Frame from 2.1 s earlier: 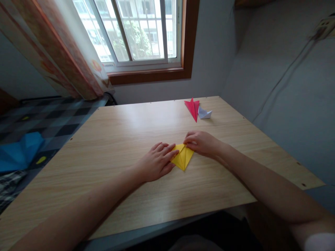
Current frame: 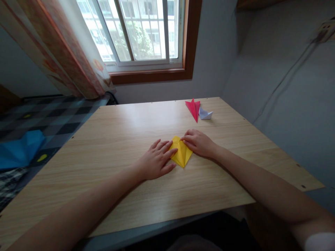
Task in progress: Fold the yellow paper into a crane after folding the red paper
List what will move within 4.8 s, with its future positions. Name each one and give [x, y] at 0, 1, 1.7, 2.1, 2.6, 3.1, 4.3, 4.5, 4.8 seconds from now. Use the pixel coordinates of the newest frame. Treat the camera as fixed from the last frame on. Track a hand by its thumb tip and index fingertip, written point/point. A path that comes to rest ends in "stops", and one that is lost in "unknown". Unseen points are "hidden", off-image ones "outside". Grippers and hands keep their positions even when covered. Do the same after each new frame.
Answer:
yellow origami paper: [181, 152] [179, 151] [181, 152] [181, 152] [181, 152] [181, 152] [176, 147] stops
left hand: [175, 165]/[176, 151] [173, 156]/[174, 139] [173, 150]/[173, 149] [174, 153]/[170, 153] [175, 157]/[170, 154] [174, 155]/[170, 154] [166, 146]/[164, 148] stops
right hand: [185, 142]/[181, 142] [185, 138]/[188, 146] [185, 138]/[188, 146] [185, 138]/[188, 146] [185, 138]/[188, 146] [185, 138]/[188, 146] [184, 140]/[186, 145] [183, 143]/[184, 143] [186, 143]/[184, 142]

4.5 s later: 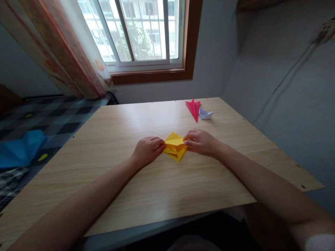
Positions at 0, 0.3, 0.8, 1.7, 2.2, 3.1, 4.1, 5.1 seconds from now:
left hand: [165, 146]/[164, 147] [165, 146]/[163, 146] [166, 144]/[166, 144] [161, 142]/[163, 143] [164, 138]/[164, 144] [166, 142]/[170, 144] [169, 147]/[167, 149] [167, 144]/[165, 149]
right hand: [183, 143]/[184, 143] [186, 143]/[184, 142] [187, 141]/[184, 142] [184, 140]/[181, 141] [185, 137]/[187, 144] [186, 137]/[189, 144] [183, 140]/[188, 146] [184, 135]/[187, 145]

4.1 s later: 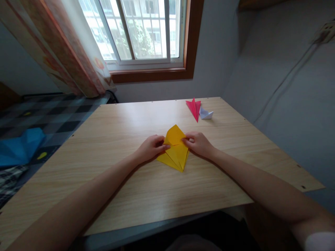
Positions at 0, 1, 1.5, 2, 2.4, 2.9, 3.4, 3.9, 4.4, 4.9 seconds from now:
right hand: [183, 140]/[188, 146] [185, 134]/[187, 144] [187, 140]/[181, 140] [184, 141]/[179, 143] [183, 145]/[179, 146] [179, 146]/[178, 146] [179, 140]/[183, 148] [183, 144]/[183, 147] [182, 134]/[183, 145] [185, 139]/[181, 143]

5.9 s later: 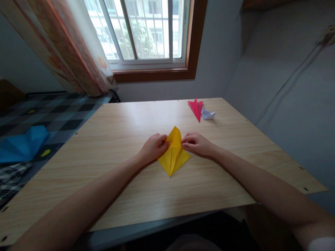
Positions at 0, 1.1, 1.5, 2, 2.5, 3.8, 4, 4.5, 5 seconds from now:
yellow origami paper: [174, 153] [176, 153] [174, 157] [172, 160] [173, 157] [173, 160] [174, 162] [171, 162] [177, 150]
left hand: [168, 144]/[163, 147] [170, 145]/[172, 140] [175, 144]/[171, 142] [173, 140]/[169, 144] [168, 133]/[169, 140] [173, 139]/[168, 147] [174, 139]/[173, 143] [171, 135]/[172, 138] [170, 143]/[171, 127]
right hand: [182, 145]/[180, 146] [183, 145]/[185, 148] [179, 148]/[182, 150] [178, 149]/[181, 152] [179, 147]/[181, 150] [177, 149]/[179, 151] [177, 149]/[180, 153] [176, 152]/[180, 154] [182, 144]/[185, 146]

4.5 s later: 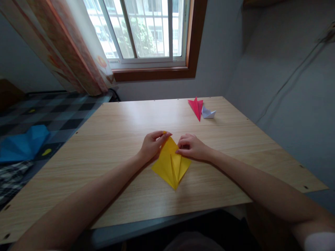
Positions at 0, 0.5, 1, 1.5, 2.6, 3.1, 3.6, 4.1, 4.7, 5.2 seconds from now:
yellow origami paper: [171, 161] [177, 149] [180, 147] [179, 148] [178, 147] [177, 147] [177, 147] [180, 153] [181, 154] [182, 155]
left hand: [171, 134]/[172, 137] [170, 143]/[170, 126] [176, 150]/[177, 146] [177, 152]/[176, 145] [175, 150]/[175, 142] [177, 156]/[175, 143] [177, 157]/[175, 143] [177, 160]/[178, 147] [178, 159]/[176, 148] [177, 159]/[176, 149]
right hand: [176, 151]/[180, 153] [182, 143]/[185, 145] [184, 141]/[186, 139] [183, 144]/[182, 141] [180, 157]/[177, 141] [180, 167]/[175, 141] [181, 148]/[177, 142] [182, 147]/[178, 140] [181, 145]/[176, 139] [179, 142]/[174, 136]

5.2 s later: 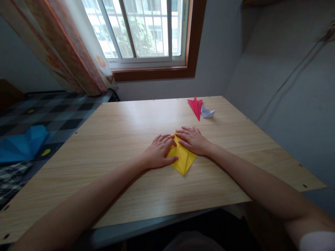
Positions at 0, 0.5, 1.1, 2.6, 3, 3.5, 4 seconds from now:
yellow origami paper: [181, 155] [181, 156] [183, 156] [179, 148] [178, 146] [178, 143] [177, 143]
left hand: [177, 158]/[175, 148] [177, 159]/[176, 149] [177, 161]/[176, 150] [178, 164]/[176, 143] [174, 157]/[178, 141] [169, 153]/[178, 144] [167, 152]/[176, 146]
right hand: [179, 142]/[174, 136] [179, 139]/[175, 134] [181, 137]/[177, 131] [181, 150]/[177, 135] [184, 149]/[179, 135] [185, 145]/[181, 135] [185, 145]/[183, 141]

